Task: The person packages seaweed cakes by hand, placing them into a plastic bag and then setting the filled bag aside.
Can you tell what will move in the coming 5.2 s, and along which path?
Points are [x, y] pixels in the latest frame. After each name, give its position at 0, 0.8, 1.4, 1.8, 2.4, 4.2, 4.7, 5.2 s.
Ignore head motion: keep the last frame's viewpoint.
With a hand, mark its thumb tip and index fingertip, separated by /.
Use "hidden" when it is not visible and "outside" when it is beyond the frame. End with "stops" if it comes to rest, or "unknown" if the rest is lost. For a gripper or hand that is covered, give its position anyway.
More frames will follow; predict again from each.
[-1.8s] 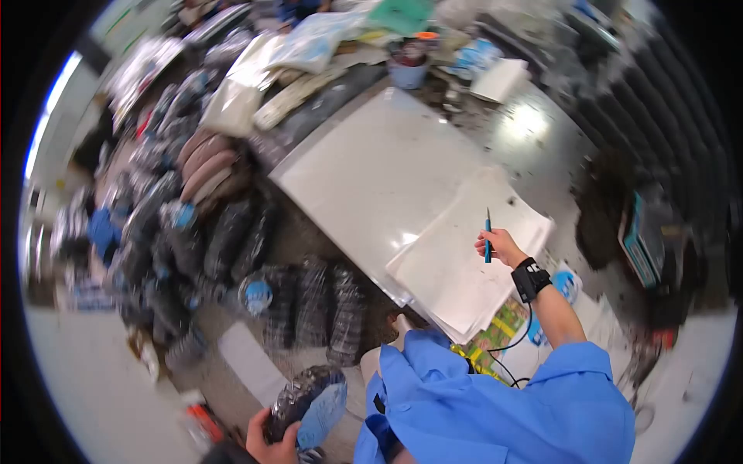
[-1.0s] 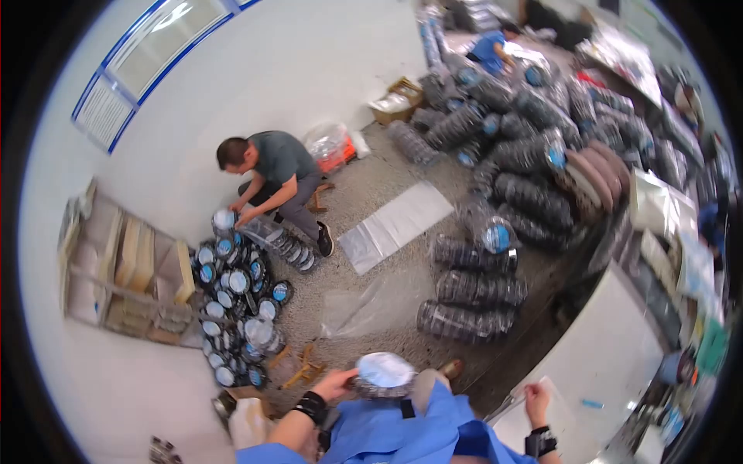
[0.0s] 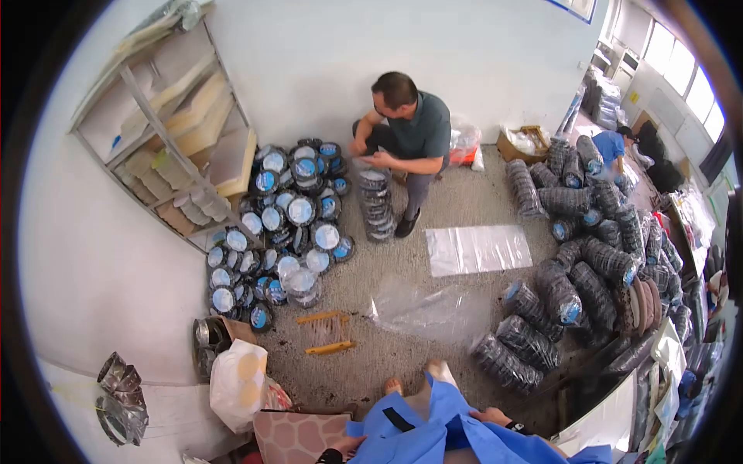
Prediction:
left hand: [363, 438]/[363, 442] [326, 415]/[328, 421] [240, 378]/[245, 378] [224, 321]/[234, 320] [270, 268]/[274, 271] unknown
right hand: [471, 412]/[482, 421] [430, 337]/[436, 338] [333, 329]/[338, 326] [309, 249]/[311, 253] [318, 268]/[320, 274] unknown

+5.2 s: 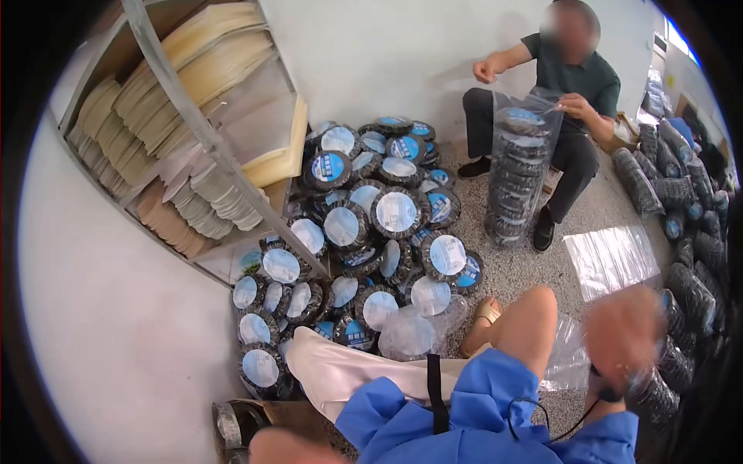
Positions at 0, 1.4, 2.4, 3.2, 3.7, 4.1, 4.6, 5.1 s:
clear plastic bag of seaweed cakes: [411, 334] [414, 331] [434, 315] [460, 284] [471, 274] [452, 272] [450, 264] [449, 283]
wrapped round seaweed cake: [446, 256] [419, 250] [438, 312] [456, 282] [469, 279] [445, 274] [440, 264] [454, 275]
wrapped round seaweed cake: hidden hidden [365, 322] [419, 358] [422, 366] [410, 357] [391, 344] [367, 326]
wrapped round seaweed cake: [378, 310] [378, 310] [378, 310] [378, 310] [378, 310] [392, 307] [394, 319] [359, 292]

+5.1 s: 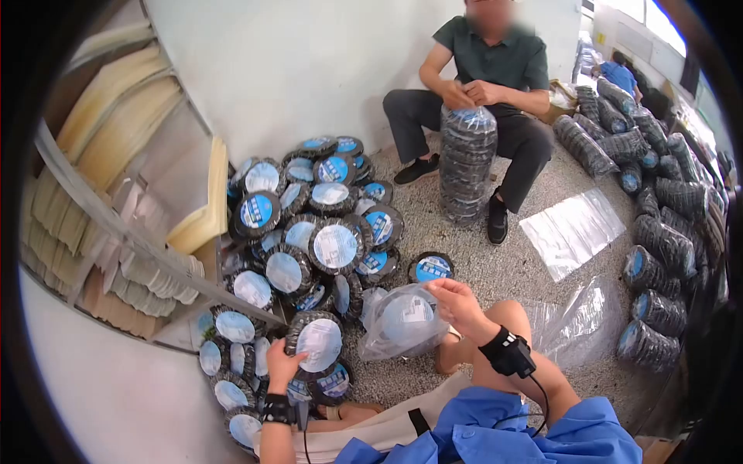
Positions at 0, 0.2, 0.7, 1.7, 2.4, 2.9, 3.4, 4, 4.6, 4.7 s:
clear plastic bag of seaweed cakes: [404, 324] [416, 325] [399, 341] [394, 328] [369, 299] [392, 315] [389, 354] [377, 310] [374, 304] [378, 313]
wrapped round seaweed cake: [316, 343] [330, 341] [361, 342] [393, 330] [380, 308] [393, 321] hidden hidden hidden hidden
wrapped round seaweed cake: [286, 271] [286, 271] [286, 271] [286, 271] [288, 255] [322, 266] [388, 344] [381, 305] [374, 301] [379, 308]
wrapped round seaweed cake: [311, 298] [311, 298] [311, 298] [311, 298] [311, 298] [311, 298] [311, 298] [296, 281] [312, 294] [313, 296]
left hand: [307, 356]/[292, 344] [319, 373]/[300, 348] [348, 349]/[349, 347] [336, 335]/[342, 340] [288, 271]/[296, 273] [298, 287]/[302, 274] [358, 345]/[363, 348] [293, 290]/[299, 296] [304, 304]/[306, 308] [303, 308]/[302, 311]
right hand: [435, 286]/[428, 288] [429, 293]/[419, 291] [394, 367]/[391, 363] [459, 281]/[450, 286] [433, 271]/[428, 272] [446, 276]/[436, 276] [428, 344]/[422, 350] [438, 290]/[437, 294] [433, 288]/[432, 288] [439, 293]/[437, 294]

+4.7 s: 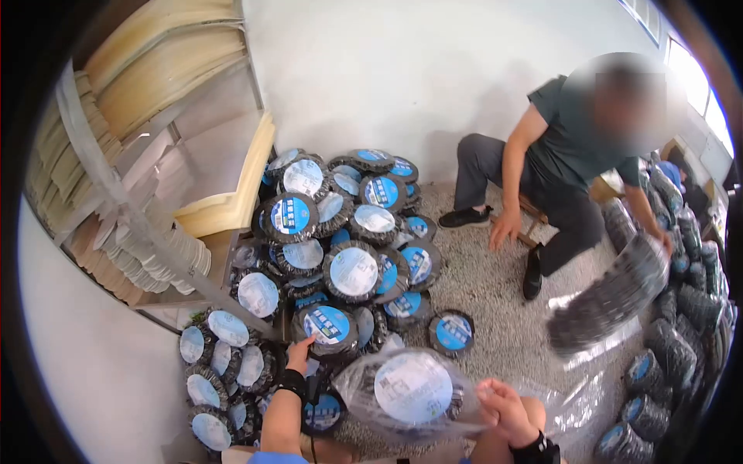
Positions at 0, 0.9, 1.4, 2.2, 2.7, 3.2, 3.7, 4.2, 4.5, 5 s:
clear plastic bag of seaweed cakes: [410, 393] [390, 450] outside [425, 439] outside [352, 412] [305, 397] [301, 395] [299, 392] [369, 437]
wrapped round seaweed cake: [326, 327] [384, 444] hidden outside outside [338, 401] [241, 358] [234, 353] [236, 351] [375, 441]
left hand: [311, 336]/[308, 337] [339, 422]/[348, 416] outside outside/[404, 438] outside [273, 385]/[283, 377] [232, 377]/[231, 372] [229, 387]/[226, 369] [229, 386]/[227, 368] [297, 392]/[310, 387]
right hand: [483, 391]/[481, 391] outside outside [415, 459]/[404, 429] [378, 463]/[372, 425] [480, 422]/[481, 404] [342, 456]/[350, 415] [371, 431]/[389, 404] [384, 423]/[395, 412] [377, 435]/[371, 418]

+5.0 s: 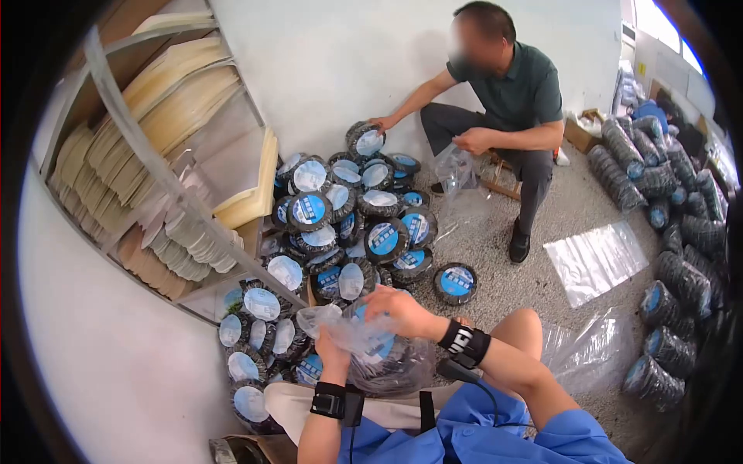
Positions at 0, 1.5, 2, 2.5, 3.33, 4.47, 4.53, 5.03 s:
clear plastic bag of seaweed cakes: [377, 348] [383, 382] [393, 377] [392, 376] [412, 362] [401, 363] [397, 362] [393, 364]
wrapped round seaweed cake: [374, 328] [384, 381] [396, 376] [389, 368] [410, 355] [401, 356] [399, 354] [393, 352]
left hand: [320, 325]/[330, 320] [364, 333]/[358, 322] [388, 369]/[376, 336] [364, 369]/[354, 370] outside [321, 376]/[337, 370] [352, 354]/[360, 346] [382, 346]/[382, 343]
right hand: [376, 326]/[370, 313] [373, 367]/[367, 372] [390, 359]/[389, 353] [429, 375]/[434, 371] [405, 352]/[404, 351] [402, 355]/[397, 358] [401, 357]/[395, 358] [395, 341]/[400, 341]

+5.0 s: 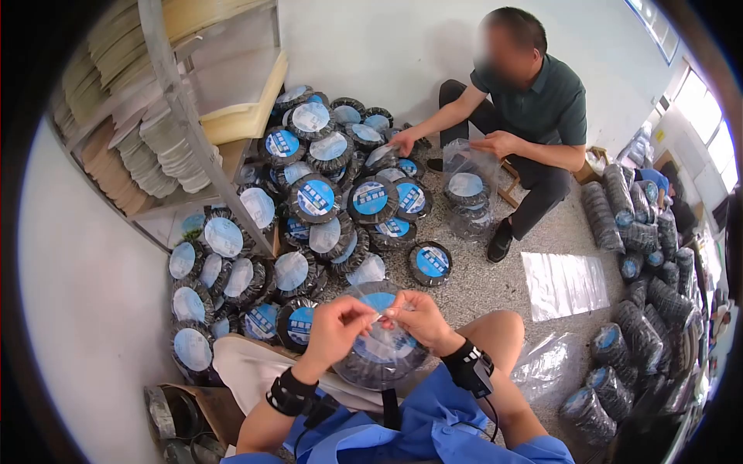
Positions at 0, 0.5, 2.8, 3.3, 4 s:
clear plastic bag: [546, 365] [546, 365] hidden [429, 272] [392, 317]
left hand: [374, 320]/[375, 317] [377, 325]/[376, 301] unknown

